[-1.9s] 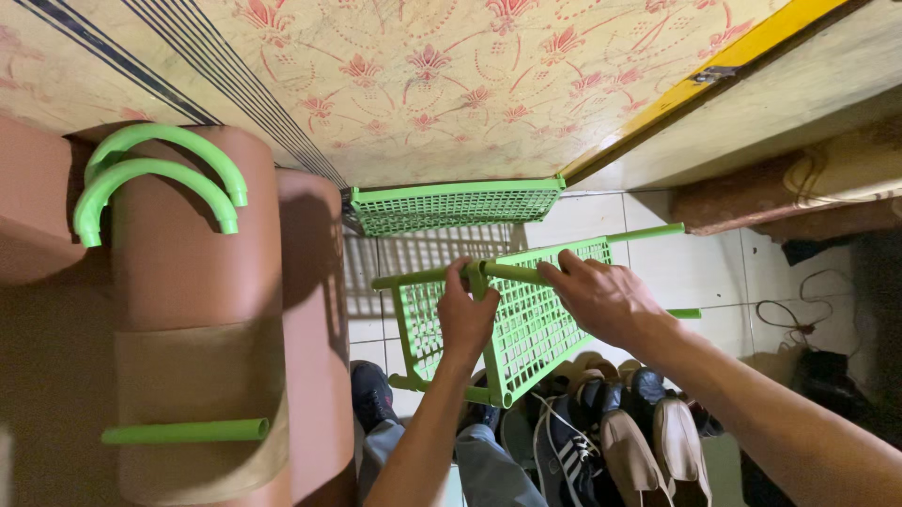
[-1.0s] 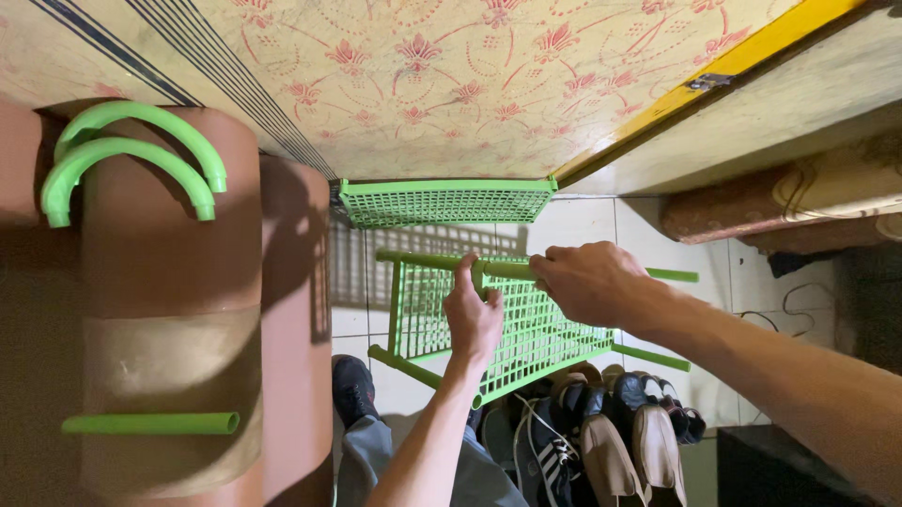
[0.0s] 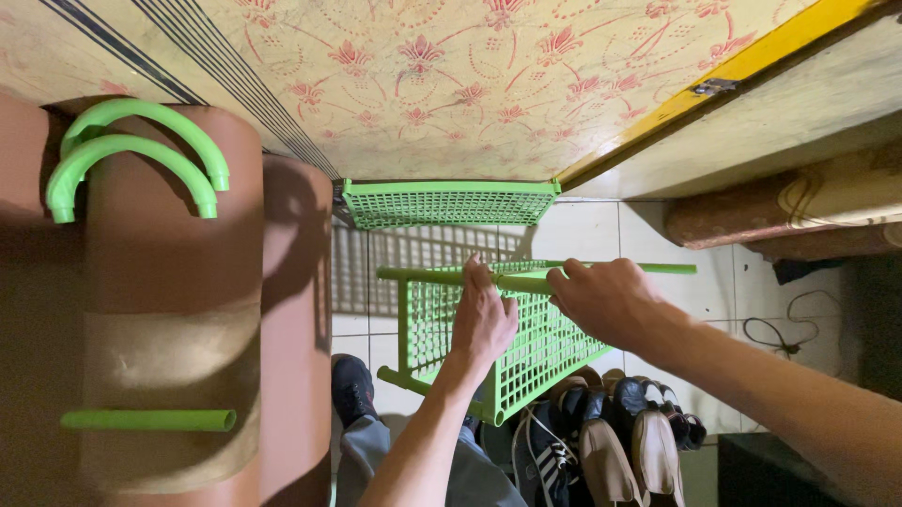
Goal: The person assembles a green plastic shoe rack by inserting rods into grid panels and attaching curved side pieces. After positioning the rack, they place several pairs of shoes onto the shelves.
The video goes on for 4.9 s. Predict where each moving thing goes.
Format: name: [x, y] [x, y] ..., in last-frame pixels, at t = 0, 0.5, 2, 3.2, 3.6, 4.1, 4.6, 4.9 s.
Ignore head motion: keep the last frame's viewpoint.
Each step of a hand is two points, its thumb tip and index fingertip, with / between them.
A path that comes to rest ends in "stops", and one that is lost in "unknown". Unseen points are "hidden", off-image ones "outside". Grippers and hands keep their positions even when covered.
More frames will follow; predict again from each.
left hand: [510, 289]/[477, 259] [510, 295]/[477, 266] [506, 295]/[485, 274] [501, 292]/[494, 272] stops
right hand: [552, 302]/[565, 283] [546, 297]/[561, 300] [545, 305]/[560, 277] [532, 291]/[559, 293] [554, 292]/[558, 277] [523, 284]/[553, 295] [539, 296]/[552, 281] [530, 288]/[558, 294]

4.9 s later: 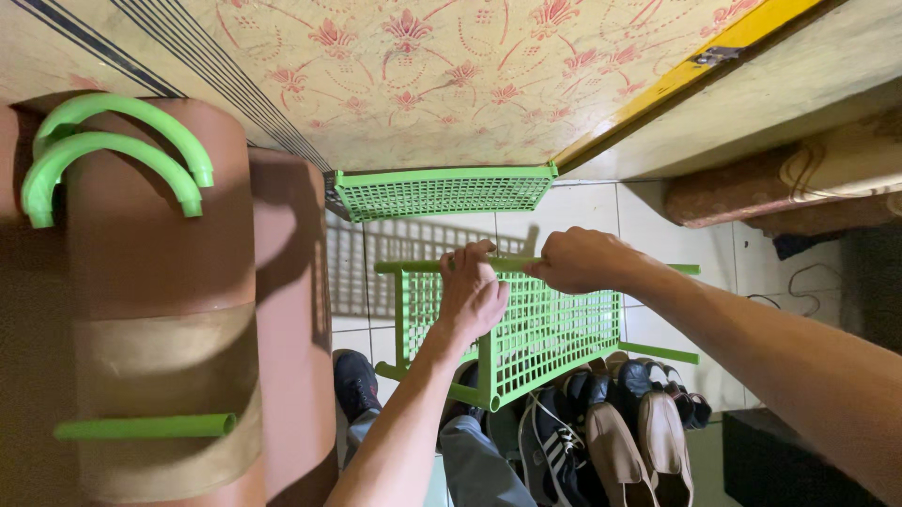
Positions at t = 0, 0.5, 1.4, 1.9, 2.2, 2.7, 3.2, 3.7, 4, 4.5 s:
green plastic rack frame with grid shelves: [521, 330] [518, 326] [520, 335] [523, 331] [518, 338] [517, 341] [550, 309] [533, 295] [521, 291] [511, 294]
straight green plastic rod: [550, 266] [546, 262] [542, 267] [544, 270] [533, 278] [536, 277] [476, 291] [443, 257] [420, 258] [406, 256]
left hand: [500, 275]/[491, 250] [499, 269]/[492, 249] [494, 279]/[485, 255] [492, 281]/[487, 264] [490, 285]/[483, 278] [490, 290]/[484, 275] [453, 311]/[429, 275] [438, 325]/[412, 286] [430, 335]/[407, 297] [426, 333]/[400, 292]
right hand: [525, 270]/[555, 275] [528, 276]/[546, 248] [518, 282]/[537, 253] [508, 270]/[537, 291] [532, 296]/[537, 275] [516, 290]/[537, 280] [482, 305]/[486, 301] [439, 269]/[444, 255] [413, 274]/[412, 265] [411, 276]/[389, 257]

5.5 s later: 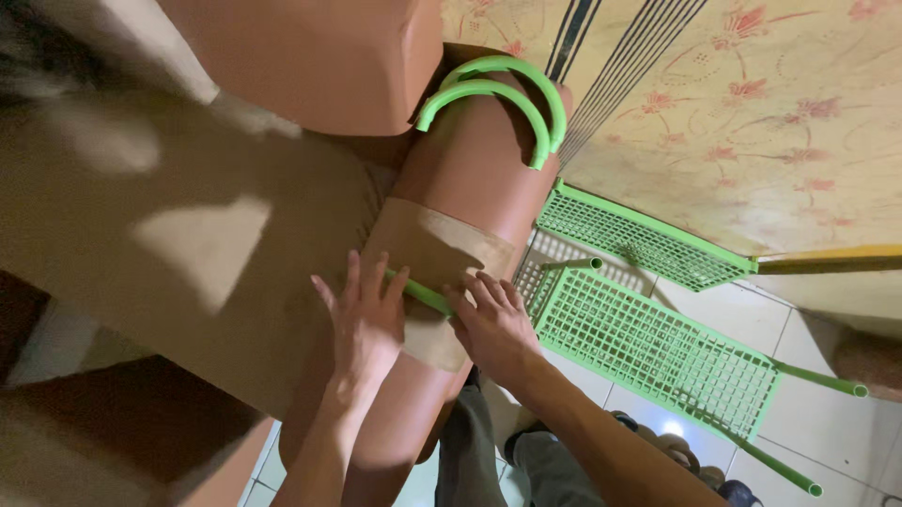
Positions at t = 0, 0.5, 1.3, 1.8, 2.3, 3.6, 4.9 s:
green plastic rack frame with grid shelves: [648, 349] [648, 349] [648, 349] [667, 354] [695, 341] [741, 347] [732, 351]
straight green plastic rod: [581, 263] [581, 263] [581, 263] [581, 263] [722, 286] [817, 296] [804, 305]
straight green plastic rod: [420, 293] [483, 308] [637, 369] [636, 363] [686, 368] [732, 394] [716, 404]
left hand: [397, 299]/[400, 270] [459, 319]/[463, 290] [557, 351]/[550, 327] [567, 334]/[574, 312] [640, 369]/[653, 324] [685, 371]/[727, 316] [664, 364]/[715, 327]
right hand: [456, 324]/[449, 286] [526, 346]/[513, 314] [659, 389]/[651, 363] [663, 388]/[651, 360] [715, 395]/[709, 364] [762, 426]/[758, 386] [724, 392]/[736, 407]

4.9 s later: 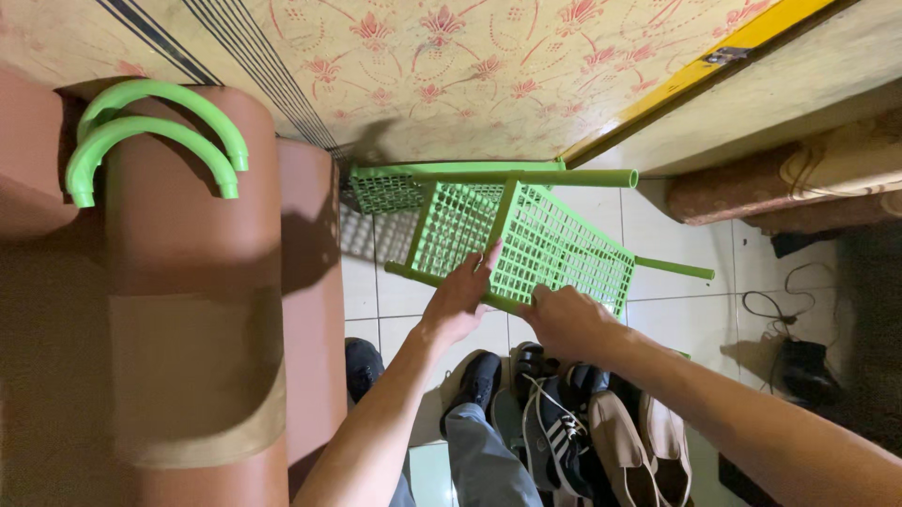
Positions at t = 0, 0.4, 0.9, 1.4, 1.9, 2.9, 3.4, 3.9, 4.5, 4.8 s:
straight green plastic rod: [571, 177] [559, 177] [555, 176] [553, 183] [545, 173] [547, 181] [534, 177] [530, 182] [530, 198] [523, 194]
straight green plastic rod: [538, 314] [537, 316] [535, 314] [534, 320] [531, 312] [532, 320] [523, 313] [526, 320] [527, 336] [523, 330]
left hand: [474, 301]/[498, 243] [482, 305]/[489, 241] [482, 309]/[488, 244] [483, 310]/[487, 249] [480, 308]/[482, 247] [483, 310]/[485, 254] [480, 308]/[478, 250] [482, 319]/[478, 259] [483, 326]/[477, 271] [479, 320]/[477, 268]
right hand: [524, 309]/[545, 316] [522, 329]/[536, 318] [538, 330]/[535, 306] [509, 320]/[532, 327] [517, 323]/[532, 314] [509, 319]/[529, 326] [519, 327]/[521, 308] [532, 333]/[535, 313] [515, 344]/[521, 343] [519, 337]/[526, 323]

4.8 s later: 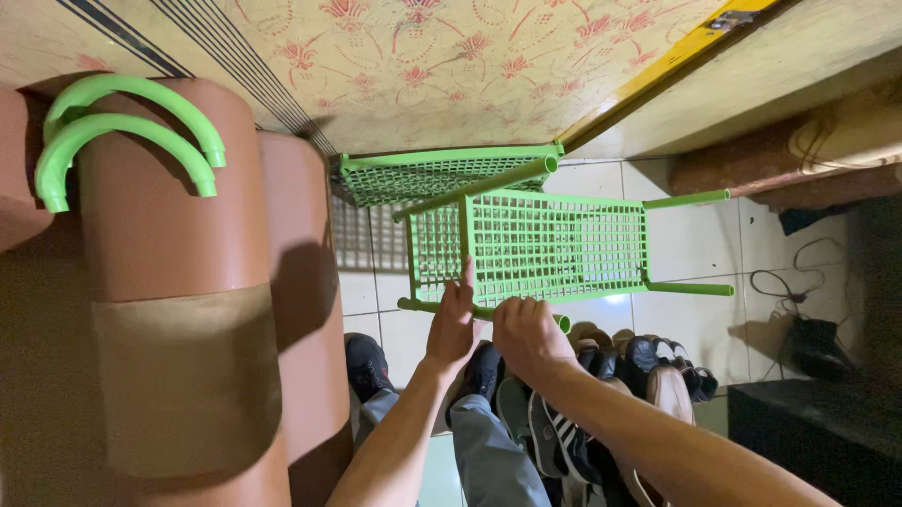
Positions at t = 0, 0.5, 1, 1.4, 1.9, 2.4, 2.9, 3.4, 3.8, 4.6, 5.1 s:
green plastic rack frame with grid shelves: [536, 251] [531, 255] [536, 252] [533, 253] [532, 253] [532, 257] [521, 262] [502, 259] [507, 256] [488, 270] [488, 270]
straight green plastic rod: [509, 177] [517, 185] [522, 180] [519, 185] [517, 183] [513, 190] [453, 211] [397, 216] [373, 220] stops
straight green plastic rod: [519, 318] [521, 325] [526, 320] [523, 327] [519, 323] [516, 331] [460, 340] [411, 335] [398, 326] [386, 344] [386, 344]
left hand: [473, 311]/[467, 257] [476, 315]/[468, 260] [471, 316]/[471, 261] [473, 317]/[469, 265] [470, 313]/[469, 261] [466, 320]/[463, 266] [428, 330]/[431, 284] [392, 330]/[419, 297] [377, 317]/[414, 287] [425, 278]/[439, 244] [432, 225]/[435, 186]
right hand: [515, 326]/[521, 310] [481, 324]/[518, 332] [519, 331]/[520, 311] [495, 321]/[515, 343] [514, 330]/[517, 313] [485, 326]/[509, 334] [500, 311]/[507, 268] [454, 324]/[444, 270] [449, 312]/[437, 266] [442, 292]/[441, 259] [481, 196]/[478, 167]

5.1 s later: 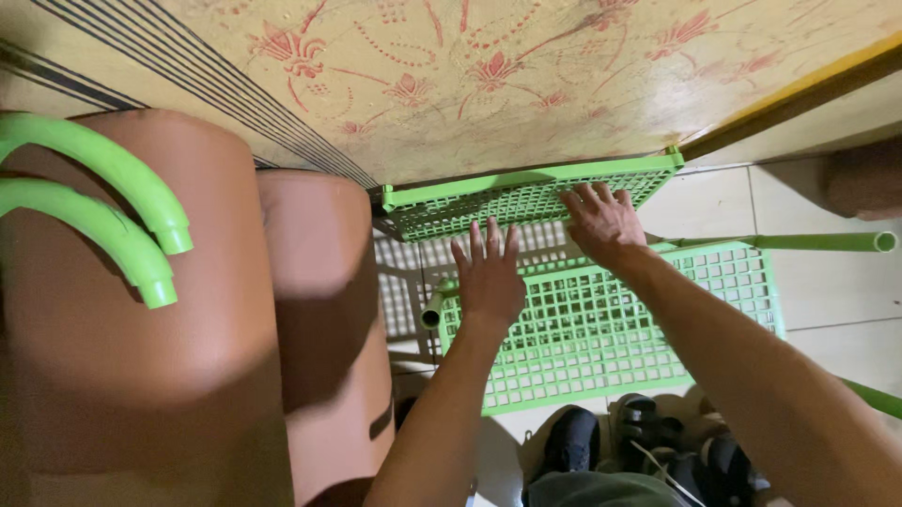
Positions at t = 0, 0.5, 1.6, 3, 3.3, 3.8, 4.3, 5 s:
green plastic grid panel: [528, 197] [541, 190] hidden hidden hidden hidden [802, 458] [695, 380]
left hand: [510, 275]/[510, 225] [519, 258]/[506, 218] [417, 446]/[347, 375] outside outside outside [421, 430]/[401, 397] [420, 331]/[419, 295]
right hand: [570, 230]/[563, 193] [569, 184]/[556, 162] outside outside outside outside [692, 474]/[695, 366] [626, 425]/[638, 333]

